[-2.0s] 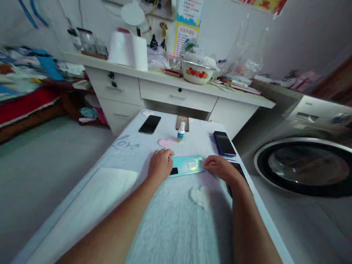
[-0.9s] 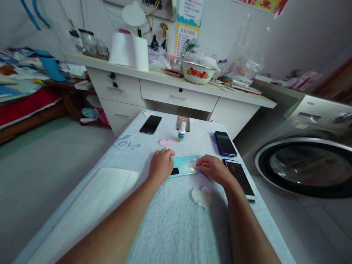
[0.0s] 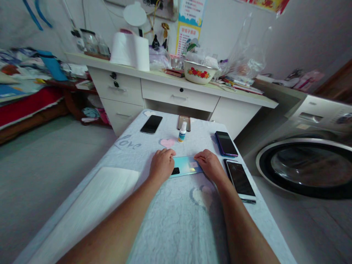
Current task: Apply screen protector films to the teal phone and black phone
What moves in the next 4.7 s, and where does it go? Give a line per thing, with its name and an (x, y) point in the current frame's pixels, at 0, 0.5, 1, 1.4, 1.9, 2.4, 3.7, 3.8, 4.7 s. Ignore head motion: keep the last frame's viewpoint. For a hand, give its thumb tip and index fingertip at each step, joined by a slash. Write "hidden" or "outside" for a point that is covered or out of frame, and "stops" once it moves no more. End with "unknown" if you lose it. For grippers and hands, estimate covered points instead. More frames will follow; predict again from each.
right hand: (198, 159)/(194, 159) (198, 170)/(196, 170) (199, 172)/(197, 173) (197, 162)/(193, 163) (196, 155)/(193, 156) (196, 160)/(192, 160) (197, 167)/(194, 168) (197, 165)/(193, 165) (193, 157)/(189, 157)

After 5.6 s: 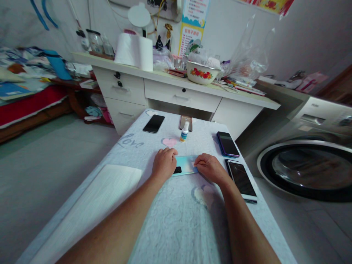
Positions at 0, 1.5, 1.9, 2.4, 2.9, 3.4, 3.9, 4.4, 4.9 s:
right hand: (200, 166)/(194, 167) (196, 162)/(192, 162) (195, 157)/(192, 157) (193, 156)/(190, 156) (194, 160)/(191, 161) stops

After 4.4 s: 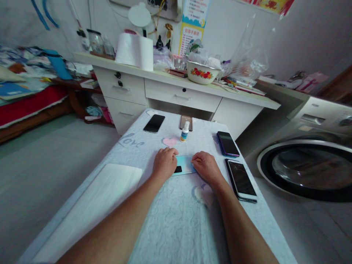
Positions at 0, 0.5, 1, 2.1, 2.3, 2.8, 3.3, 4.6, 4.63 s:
left hand: (172, 156)/(177, 156) (172, 157)/(177, 156) (172, 157)/(177, 156) (172, 157)/(177, 156) (173, 157)/(177, 156) (172, 157)/(177, 156) (173, 157)/(178, 156) (165, 150)/(170, 147) (165, 151)/(170, 148)
right hand: (196, 162)/(192, 163) (195, 162)/(192, 162) (195, 162)/(192, 162) (194, 162)/(191, 163) (192, 163)/(189, 163) (198, 161)/(195, 161) (191, 162)/(188, 162) (180, 157)/(177, 159) (179, 158)/(177, 159)

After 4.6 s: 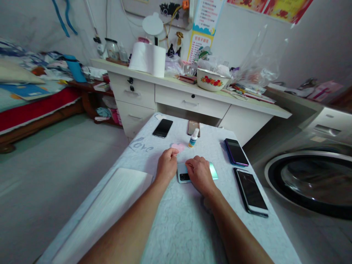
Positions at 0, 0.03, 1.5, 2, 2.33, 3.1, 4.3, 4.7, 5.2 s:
left hand: (173, 156)/(178, 153) (173, 157)/(178, 154) (183, 180)/(184, 161) (174, 164)/(179, 151) (169, 155)/(172, 149) (174, 154)/(176, 147) (180, 146)/(182, 143) stops

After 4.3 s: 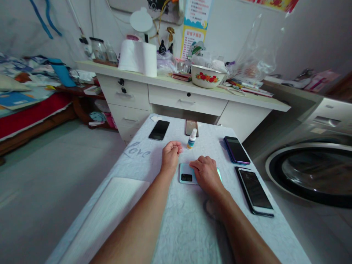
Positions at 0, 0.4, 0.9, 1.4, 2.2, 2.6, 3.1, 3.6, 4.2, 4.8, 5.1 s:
right hand: (195, 167)/(189, 167) (191, 166)/(188, 168) (183, 166)/(179, 168) (198, 166)/(194, 167) (200, 173)/(194, 176) (199, 178)/(193, 182) (200, 177)/(194, 181) (199, 177)/(193, 179) (198, 181)/(193, 186) (190, 174)/(184, 177) (187, 172)/(183, 173)

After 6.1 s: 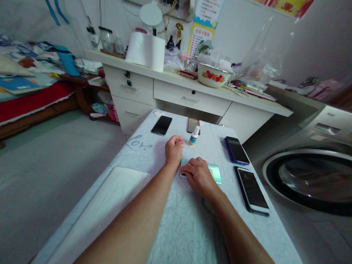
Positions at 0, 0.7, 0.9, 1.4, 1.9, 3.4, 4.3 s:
right hand: (185, 171)/(180, 172) (186, 174)/(180, 177) (187, 176)/(181, 180) (189, 172)/(183, 175) (191, 172)/(185, 174) (191, 171)/(186, 173) (188, 168)/(183, 170)

